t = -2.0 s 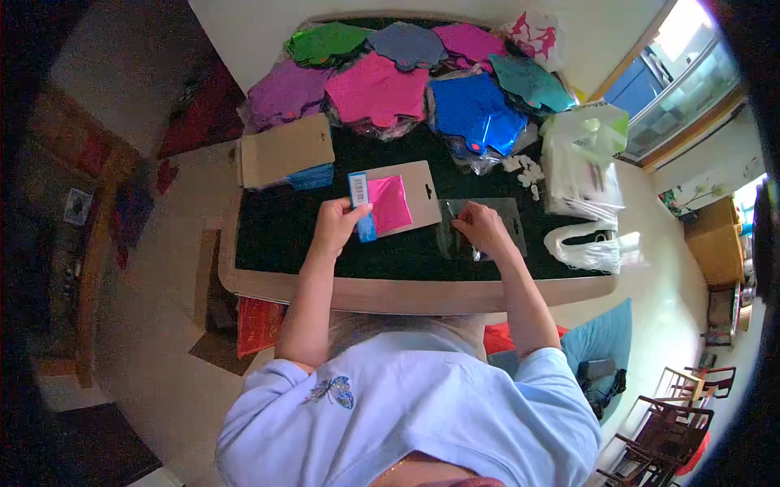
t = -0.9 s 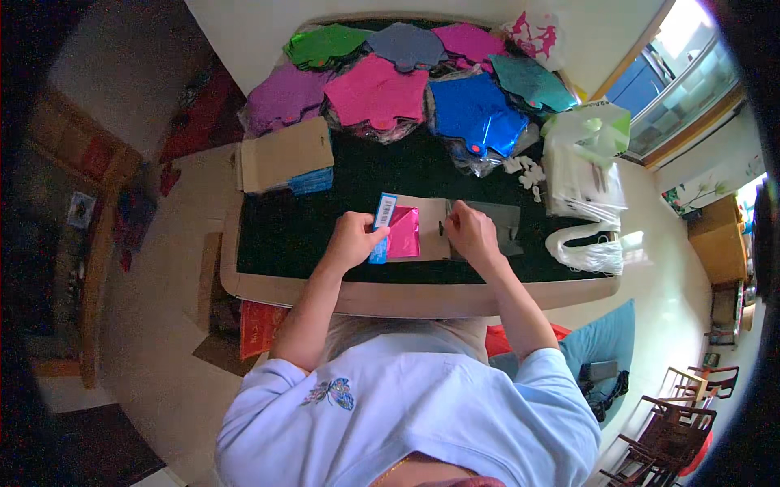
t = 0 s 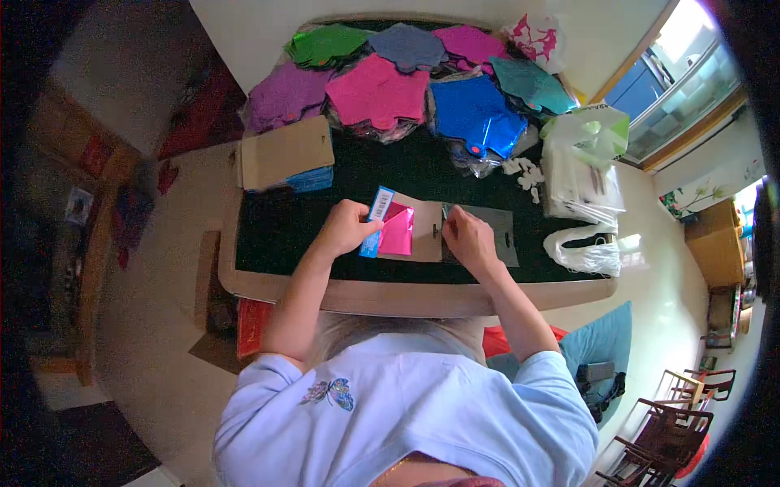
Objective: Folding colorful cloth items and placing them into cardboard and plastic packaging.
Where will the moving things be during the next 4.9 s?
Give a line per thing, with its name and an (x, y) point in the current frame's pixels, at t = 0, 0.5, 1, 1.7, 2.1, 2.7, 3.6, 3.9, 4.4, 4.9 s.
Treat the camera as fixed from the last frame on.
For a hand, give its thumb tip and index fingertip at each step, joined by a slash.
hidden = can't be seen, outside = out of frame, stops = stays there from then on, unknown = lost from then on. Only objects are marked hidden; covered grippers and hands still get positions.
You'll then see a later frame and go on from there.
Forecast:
cardboard backing card with folded pink foil item: (403, 226) (405, 228) (420, 227) (418, 227) (419, 226) (419, 228) (428, 234) (431, 233) (440, 228) (436, 223)
clear plastic packaging sleeve: (483, 234) (480, 238) (476, 236) (468, 238) (468, 235) (469, 237) (470, 245) (467, 240) (468, 239) (458, 234)
left hand: (380, 223)/(374, 223) (380, 222)/(374, 224) (399, 221)/(392, 223) (396, 218)/(382, 221) (400, 220)/(389, 222) (402, 223)/(397, 223) (407, 229)/(400, 227) (411, 228)/(406, 226) (416, 223)/(416, 220) (415, 214)/(407, 212)
right hand: (448, 223)/(455, 221) (448, 223)/(451, 204) (443, 226)/(443, 198) (443, 245)/(431, 242) (435, 253)/(427, 247) (438, 243)/(429, 239) (449, 231)/(441, 227) (448, 232)/(440, 224) (454, 226)/(450, 212) (437, 218)/(443, 205)

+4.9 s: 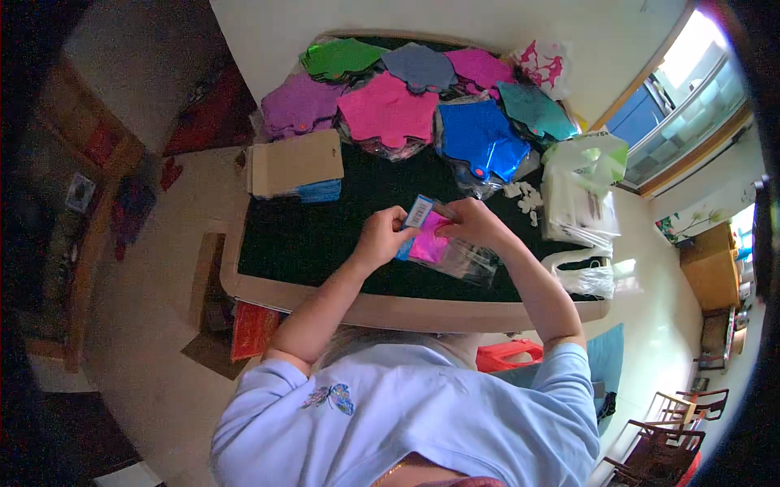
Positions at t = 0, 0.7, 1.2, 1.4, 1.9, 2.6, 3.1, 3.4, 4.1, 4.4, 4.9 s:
cardboard backing card with folded pink foil item: (438, 240) (440, 251) (444, 255) (444, 255) (448, 255) (457, 253) (454, 254) (456, 255) (458, 255) (459, 256) (457, 262)
left hand: (419, 231)/(410, 228) (421, 239)/(412, 237) (426, 245)/(414, 240) (426, 243)/(414, 237) (427, 244)/(417, 240) (424, 250)/(420, 255) (424, 267)/(427, 269) (418, 247)/(426, 241) (424, 251)/(418, 250) stops
right hand: (439, 236)/(446, 223) (436, 241)/(437, 226) (433, 239)/(440, 226) (437, 238)/(446, 227) (442, 231)/(453, 227) (446, 220)/(448, 221) (443, 224)/(449, 223) (446, 226)/(450, 226) (443, 228)/(450, 228) (444, 226)/(450, 225) (439, 232)/(443, 230)

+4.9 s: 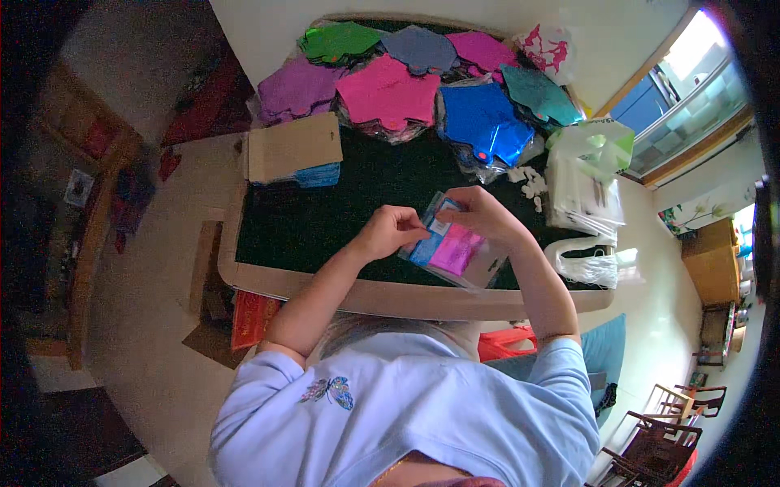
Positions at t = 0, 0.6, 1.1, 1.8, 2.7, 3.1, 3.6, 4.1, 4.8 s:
cardboard backing card with folded pink foil item: (459, 248) (459, 246) (460, 245) (425, 208) stops
clear plastic packaging sleeve: (458, 247) (457, 245) (458, 244) (424, 210) stops
left hand: (426, 233)/(422, 233) (422, 229)/(423, 230) (426, 236)/(415, 236) (415, 249)/(425, 225) (438, 240)/(447, 210) (440, 247)/(453, 217) (437, 245)/(449, 217) (439, 234)/(445, 199) (441, 242)/(449, 211)
right hand: (440, 217)/(445, 215) (443, 217)/(445, 212) (441, 216)/(444, 212) (436, 172)/(437, 170) (438, 166)/(447, 169) (412, 163)/(415, 162) (435, 244)/(430, 224) (445, 272)/(438, 256) (430, 187)/(424, 176)

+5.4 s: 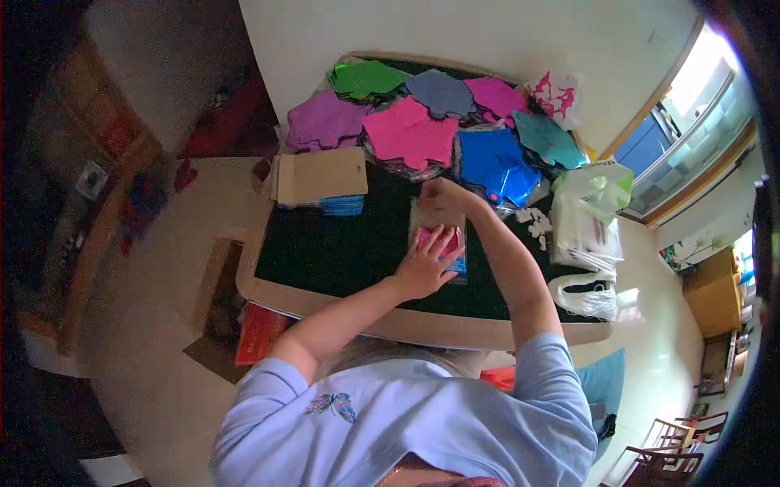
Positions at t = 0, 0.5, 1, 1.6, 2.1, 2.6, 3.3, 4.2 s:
thin translucent straw: hidden hidden hidden hidden hidden hidden (593, 186) (481, 258)
left hand: (454, 276)/(463, 248) (441, 270)/(454, 236) (431, 272)/(454, 253) (439, 271)/(457, 251) (438, 277)/(454, 255) (437, 278)/(453, 255) (446, 272)/(462, 249) (443, 267)/(452, 252)
right hand: (423, 210)/(424, 203) (444, 302)/(437, 285) (444, 302)/(435, 288) (502, 265)/(492, 251) (581, 167)/(579, 158) (566, 185)/(565, 181) (591, 195)/(587, 191) (472, 294)/(473, 266)

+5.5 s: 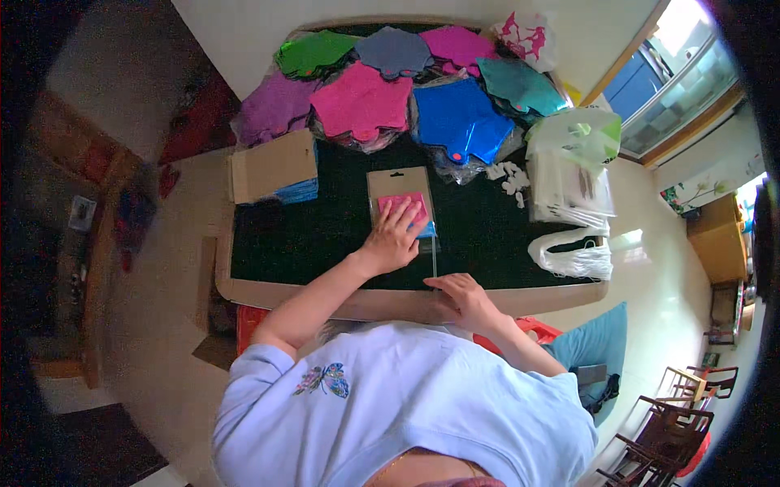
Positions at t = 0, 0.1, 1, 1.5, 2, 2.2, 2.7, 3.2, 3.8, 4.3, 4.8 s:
clear plastic packaging sleeve: (402, 209) (402, 210) (401, 208) (401, 209) (402, 209) (402, 210) (403, 209) (401, 207) (397, 194) (395, 202) (400, 193)
thin translucent straw: (434, 259) (432, 261) (427, 255) (425, 242) hidden hidden hidden hidden hidden hidden hidden
right hand: (436, 304)/(429, 282) (433, 307)/(427, 285) (423, 307)/(419, 285) (416, 277)/(418, 259) (445, 235)/(451, 229) (451, 235)/(453, 231) (442, 230)/(448, 224) (435, 223)/(442, 216) (426, 205)/(429, 209) (422, 209)/(426, 213) (426, 204)/(430, 207)

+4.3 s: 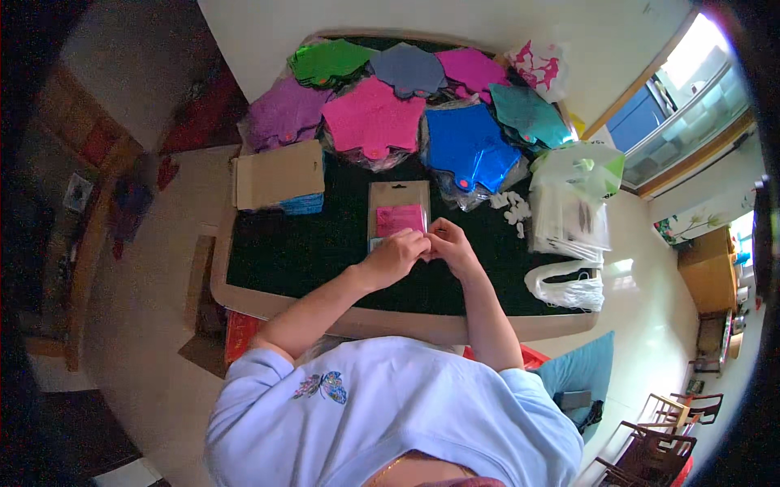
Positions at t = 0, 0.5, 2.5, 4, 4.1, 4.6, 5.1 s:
cardboard backing card with folded pink foil item: (400, 219) (405, 211) (415, 216) (405, 225) stops
left hand: (420, 255)/(423, 253) (419, 253)/(419, 245) (233, 178)/(237, 184) (382, 262)/(383, 251) (382, 261)/(382, 250) (375, 259)/(373, 253) (381, 255)/(374, 250)
right hand: (426, 232)/(428, 236) (429, 228)/(433, 231) (434, 232)/(439, 233) (435, 264)/(439, 260) (435, 263)/(439, 259) (439, 262)/(439, 255) (438, 254)/(445, 251)

